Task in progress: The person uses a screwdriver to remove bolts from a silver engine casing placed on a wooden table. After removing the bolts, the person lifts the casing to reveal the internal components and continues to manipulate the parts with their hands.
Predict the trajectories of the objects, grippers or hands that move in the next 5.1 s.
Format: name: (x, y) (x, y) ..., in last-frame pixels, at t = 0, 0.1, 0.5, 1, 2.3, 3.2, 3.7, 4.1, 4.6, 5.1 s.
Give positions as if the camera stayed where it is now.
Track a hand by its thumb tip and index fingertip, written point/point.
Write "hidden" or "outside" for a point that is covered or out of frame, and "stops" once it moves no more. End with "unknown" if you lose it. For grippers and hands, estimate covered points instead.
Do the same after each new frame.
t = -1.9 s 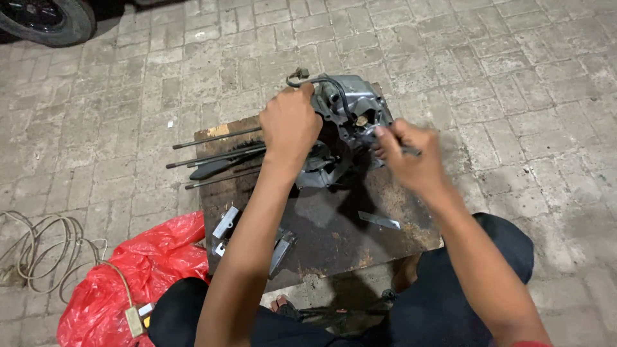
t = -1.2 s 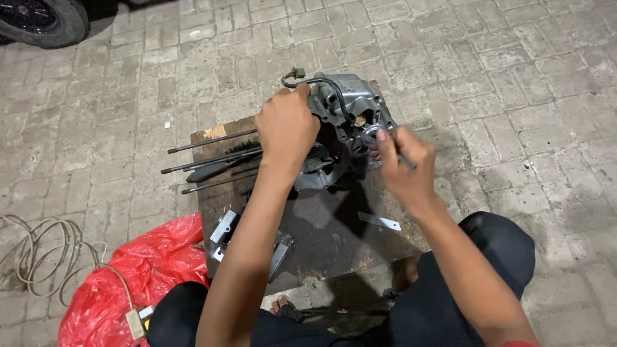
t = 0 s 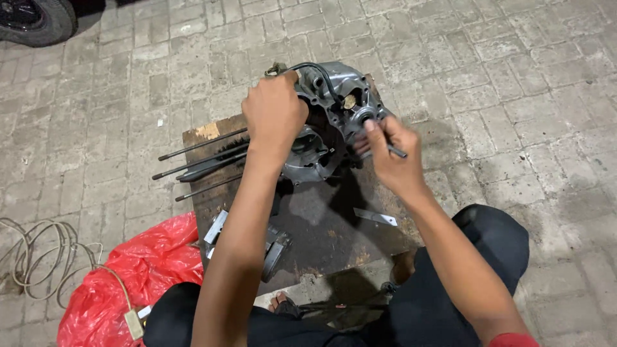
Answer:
thin gray-handled brush tool: (382, 141) (385, 140) (375, 132) (374, 135) (395, 129) (397, 130) (392, 138) (382, 141) (372, 135) (365, 146)
left hand: (282, 97)/(295, 79) (282, 100)/(293, 80) (285, 98)/(294, 79) (286, 100)/(294, 80) (284, 99)/(294, 80) (287, 102)/(289, 81) (281, 101)/(289, 79) (283, 103)/(292, 82) (283, 116)/(294, 88) (283, 120)/(297, 94)
right hand: (366, 118)/(364, 140) (380, 118)/(377, 139) (357, 119)/(365, 139) (359, 115)/(364, 131) (388, 98)/(380, 115) (381, 109)/(384, 122) (379, 116)/(379, 138) (361, 122)/(362, 134) (356, 114)/(361, 134) (344, 131)/(349, 137)

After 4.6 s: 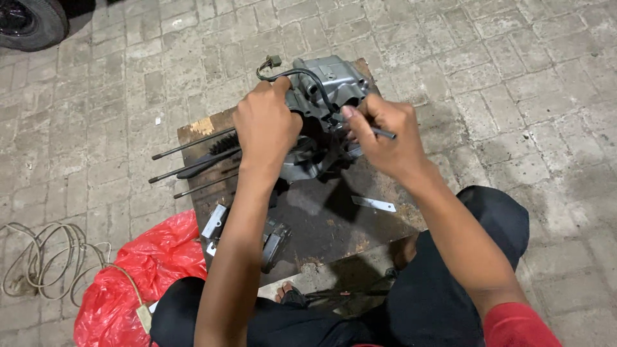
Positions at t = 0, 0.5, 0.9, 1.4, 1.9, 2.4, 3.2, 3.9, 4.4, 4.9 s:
silver engine casing: (323, 117) (322, 118) (322, 118) (324, 116) (321, 117) (323, 117) (317, 134) (310, 127) (311, 119) (321, 116)
thin gray-handled brush tool: (364, 127) (358, 138) (398, 128) (362, 128) (372, 118) (398, 143) (419, 131) (398, 177) (385, 135) (388, 145)
left hand: (275, 112)/(284, 82) (274, 117)/(287, 88) (277, 108)/(287, 84) (274, 101)/(285, 76) (279, 106)/(284, 79) (277, 106)/(283, 81) (270, 108)/(278, 99) (271, 89)/(278, 73) (276, 66)/(273, 54) (292, 58)/(302, 47)
right hand: (347, 106)/(354, 126) (335, 125)/(342, 130) (375, 113)/(386, 129) (347, 128)/(354, 123) (350, 108)/(362, 120) (378, 132)/(396, 152) (420, 113)/(404, 124) (376, 178)/(380, 171) (368, 138)/(372, 122) (367, 148)/(380, 130)

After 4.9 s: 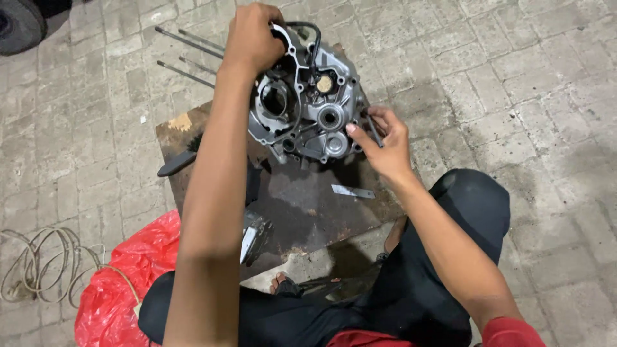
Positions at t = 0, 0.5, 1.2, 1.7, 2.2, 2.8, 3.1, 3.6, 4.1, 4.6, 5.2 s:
silver engine casing: (305, 99) (305, 120) (303, 119) (303, 118) (305, 151) (302, 146) (305, 146) (302, 149) stops
thin gray-handled brush tool: (372, 127) (367, 146) (370, 153) (392, 134) (378, 145) (352, 140) (340, 144) (313, 170) (318, 162) (313, 165) (306, 146)
left hand: (273, 39)/(282, 27) (277, 70)/(286, 58) (294, 85)/(300, 44) (313, 183)/(293, 131) (283, 204)/(289, 156) (276, 203)/(284, 152) (272, 197)/(283, 149) (275, 198)/(283, 148) (276, 200)/(277, 140) (278, 198)/(271, 134) (279, 200)/(271, 135)
right hand: (351, 131)/(364, 111) (349, 151)/(360, 136) (355, 156)/(359, 146) (378, 120)/(373, 122) (364, 150)/(370, 138) (345, 137)/(352, 137) (330, 137)/(335, 141) (305, 172)/(308, 170) (308, 166)/(313, 166) (299, 170)/(307, 170) (296, 150)/(304, 156)

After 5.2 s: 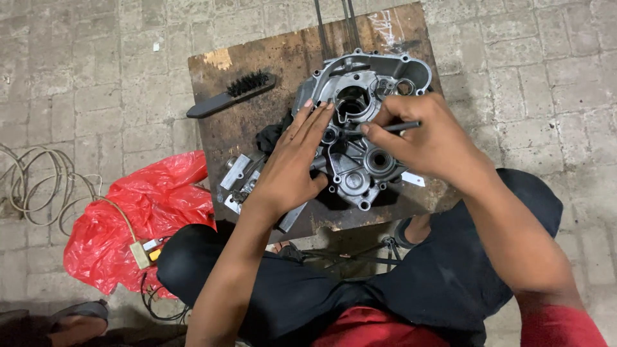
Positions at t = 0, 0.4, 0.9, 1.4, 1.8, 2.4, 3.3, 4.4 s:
thin gray-handled brush tool: (382, 128) (369, 141) (376, 139) (378, 144) (388, 135) (389, 147) (385, 166) (386, 166)
left hand: (323, 174)/(332, 103) (321, 174)/(331, 104) (322, 175)/(332, 105) (322, 175)/(331, 106) (322, 176)/(327, 100) (317, 177)/(330, 107) (326, 188)/(338, 112) (335, 187)/(338, 110)
right hand: (369, 131)/(377, 139) (362, 142)/(369, 146) (365, 141)/(373, 145) (365, 146)/(367, 150) (375, 139)/(379, 143) (375, 154)/(385, 151) (367, 176)/(371, 172) (365, 169)/(376, 175)

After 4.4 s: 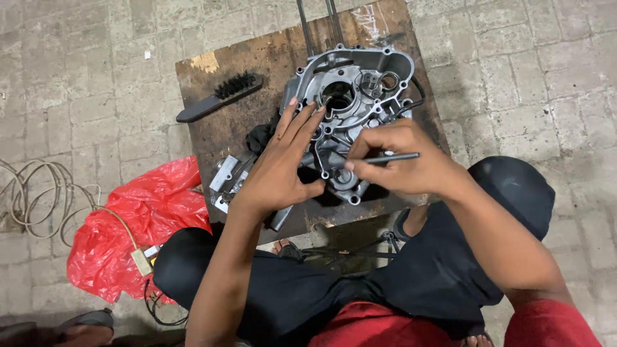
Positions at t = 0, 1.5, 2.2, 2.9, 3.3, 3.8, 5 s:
thin gray-handled brush tool: (376, 160) (385, 133) stops
flat metal cutter blade: (398, 171) (398, 171) (412, 191) (338, 213) (330, 162) (332, 136) (332, 123)
left hand: (325, 183)/(324, 107) (339, 185)/(330, 119) (333, 184)/(330, 120) (328, 183)/(328, 122) (326, 181)/(323, 128) (329, 181)/(324, 129) (332, 179)/(323, 126)
right hand: (352, 163)/(362, 169) (447, 157)/(439, 155) (420, 192)/(421, 186) (386, 142)/(388, 135) (395, 153)/(387, 138) (380, 155)/(369, 141) (378, 153)/(371, 140)

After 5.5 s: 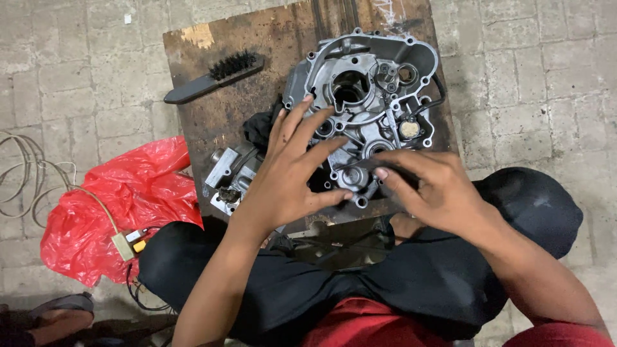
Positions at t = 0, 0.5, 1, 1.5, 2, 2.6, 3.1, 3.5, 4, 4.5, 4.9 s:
flat metal cutter blade: (371, 165) (355, 178) (347, 138) (334, 137) (337, 136) (333, 139) (328, 147) stops
left hand: (356, 202)/(345, 142) (343, 189)/(338, 186) (314, 140)/(309, 136) (319, 158)/(318, 129) (319, 156)/(317, 127) (319, 154)/(317, 126) (320, 158)/(319, 127) (317, 159)/(319, 128) (330, 165)/(318, 137) stops
right hand: (382, 176)/(374, 160) (369, 183)/(368, 177) (361, 149)/(347, 123) (350, 146)/(339, 130) (353, 145)/(342, 124) (349, 150)/(340, 129) (348, 158)/(334, 140) (348, 161)/(342, 150) (346, 158)/(345, 150) stops

